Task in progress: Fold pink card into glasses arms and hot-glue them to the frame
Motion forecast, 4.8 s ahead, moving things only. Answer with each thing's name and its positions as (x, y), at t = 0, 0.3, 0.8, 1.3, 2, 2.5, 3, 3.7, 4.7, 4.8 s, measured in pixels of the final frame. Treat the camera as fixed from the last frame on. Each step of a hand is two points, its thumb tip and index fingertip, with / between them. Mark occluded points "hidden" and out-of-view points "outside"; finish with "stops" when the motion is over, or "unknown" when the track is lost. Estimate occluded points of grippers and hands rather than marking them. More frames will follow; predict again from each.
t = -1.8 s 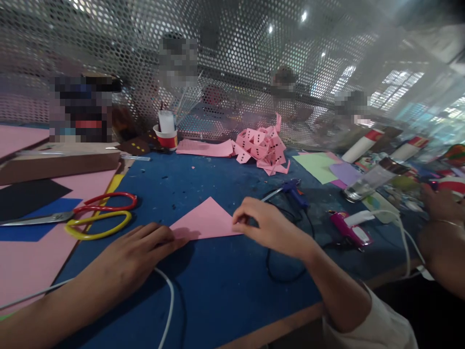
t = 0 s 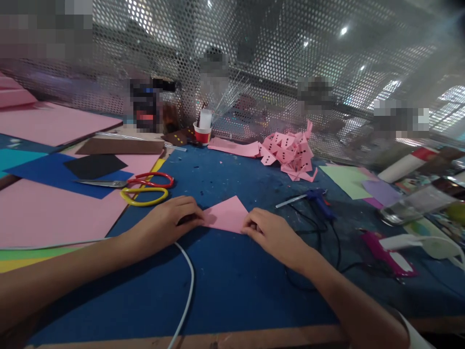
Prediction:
left hand: (205, 220)/(205, 221) (204, 218)/(205, 221) (199, 214)/(205, 222) (191, 221)/(202, 225) (202, 231)/(213, 225) (203, 233)/(214, 230) (206, 240)/(217, 232) (213, 252)/(223, 231) stops
right hand: (245, 228)/(246, 231) (245, 227)/(247, 231) (246, 227)/(243, 231) (245, 232)/(243, 233) (244, 232)/(235, 232) (237, 235)/(231, 233) (232, 239)/(226, 230) (229, 248)/(229, 234) (245, 229)/(240, 230) (248, 230)/(244, 231)

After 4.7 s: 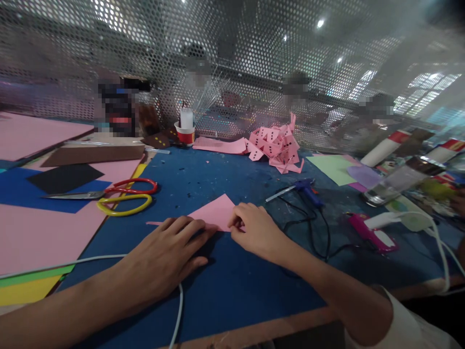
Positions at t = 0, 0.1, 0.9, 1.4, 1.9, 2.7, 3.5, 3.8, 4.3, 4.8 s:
left hand: (205, 254)/(217, 233) (206, 254)/(216, 233) (205, 251)/(219, 231) (206, 241)/(219, 230) (212, 222)/(211, 225) (191, 223)/(191, 222) (164, 219)/(163, 223) (153, 218)/(151, 223) (182, 225)/(186, 227) (182, 224)/(184, 226)
right hand: (236, 227)/(232, 228) (239, 227)/(235, 228) (262, 228)/(256, 230) (239, 227)/(238, 229) (237, 229)/(238, 229) stops

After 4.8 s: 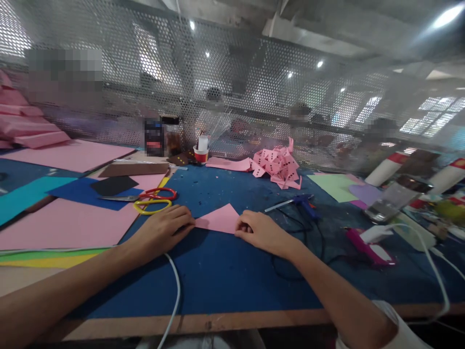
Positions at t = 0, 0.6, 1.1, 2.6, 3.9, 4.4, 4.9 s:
folded pink card triangle: (222, 220) (222, 216) (216, 213) (225, 214) (220, 226) (217, 228) (219, 231)
blue hot glue gun: (304, 202) (304, 202) (304, 202) (304, 202) (310, 191) (282, 183) (246, 205)
left hand: (193, 223)/(195, 227) (195, 225)/(197, 224) (211, 220)/(212, 228) (221, 228)/(216, 225) (210, 224)/(206, 225) (206, 227)/(207, 226) (204, 235)/(202, 232)
right hand: (237, 234)/(238, 234) (236, 227)/(237, 231) (229, 225)/(233, 230) (237, 205)/(244, 217) (310, 196)/(317, 190) (268, 188)/(266, 193) (239, 216)/(239, 218)

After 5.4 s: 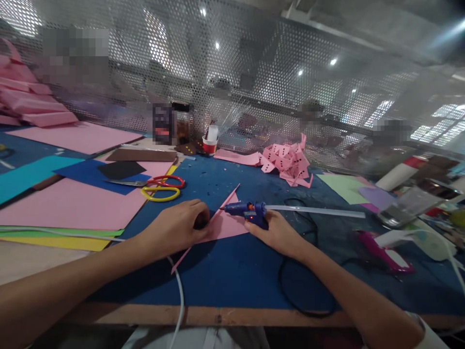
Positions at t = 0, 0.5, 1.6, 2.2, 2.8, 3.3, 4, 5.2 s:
blue hot glue gun: (251, 210) (244, 218) (242, 218) (245, 213) (249, 207) (251, 202) (251, 203) (312, 199)
right hand: (246, 223)/(241, 219) (242, 231)/(237, 223) (241, 230)/(237, 223) (242, 225)/(241, 218) (246, 218)/(245, 214) (248, 213)/(249, 211) (248, 213)/(248, 211) (309, 203)/(318, 203)

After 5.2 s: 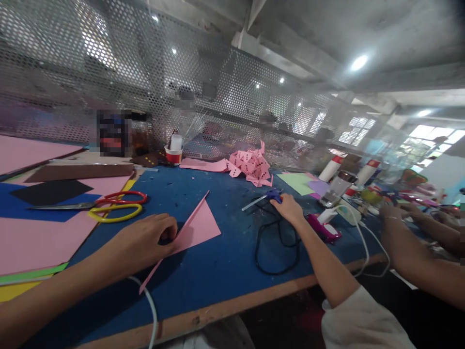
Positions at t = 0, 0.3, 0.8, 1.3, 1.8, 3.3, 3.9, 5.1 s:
left hand: (176, 241)/(169, 241) (177, 240)/(169, 241) (176, 239)/(173, 239) (177, 239)/(177, 239) (181, 237)/(184, 233) (177, 232)/(193, 226) stops
right hand: (272, 199)/(279, 198) (272, 199)/(276, 195) (268, 190)/(270, 186) (204, 207)/(198, 209) (206, 210)/(198, 211) (207, 210)/(198, 210) (207, 211)/(200, 214) (207, 214)/(196, 215)

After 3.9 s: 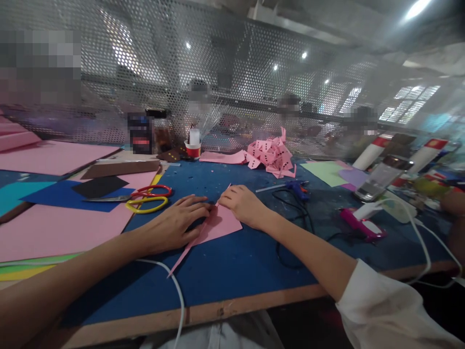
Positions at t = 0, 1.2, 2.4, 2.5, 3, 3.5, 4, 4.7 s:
folded pink card triangle: (219, 223) (219, 224) (218, 224) (218, 225) (218, 224) (216, 226) (214, 227) (212, 228)
left hand: (200, 223)/(215, 218) (201, 224)/(215, 216) (197, 237)/(210, 220) stops
right hand: (227, 204)/(220, 206) (227, 206)/(217, 208) (227, 206)/(217, 207) (227, 205)/(217, 207) (227, 206)/(216, 208) (222, 210)/(215, 212) (220, 213)/(215, 214) (217, 216)/(211, 218)

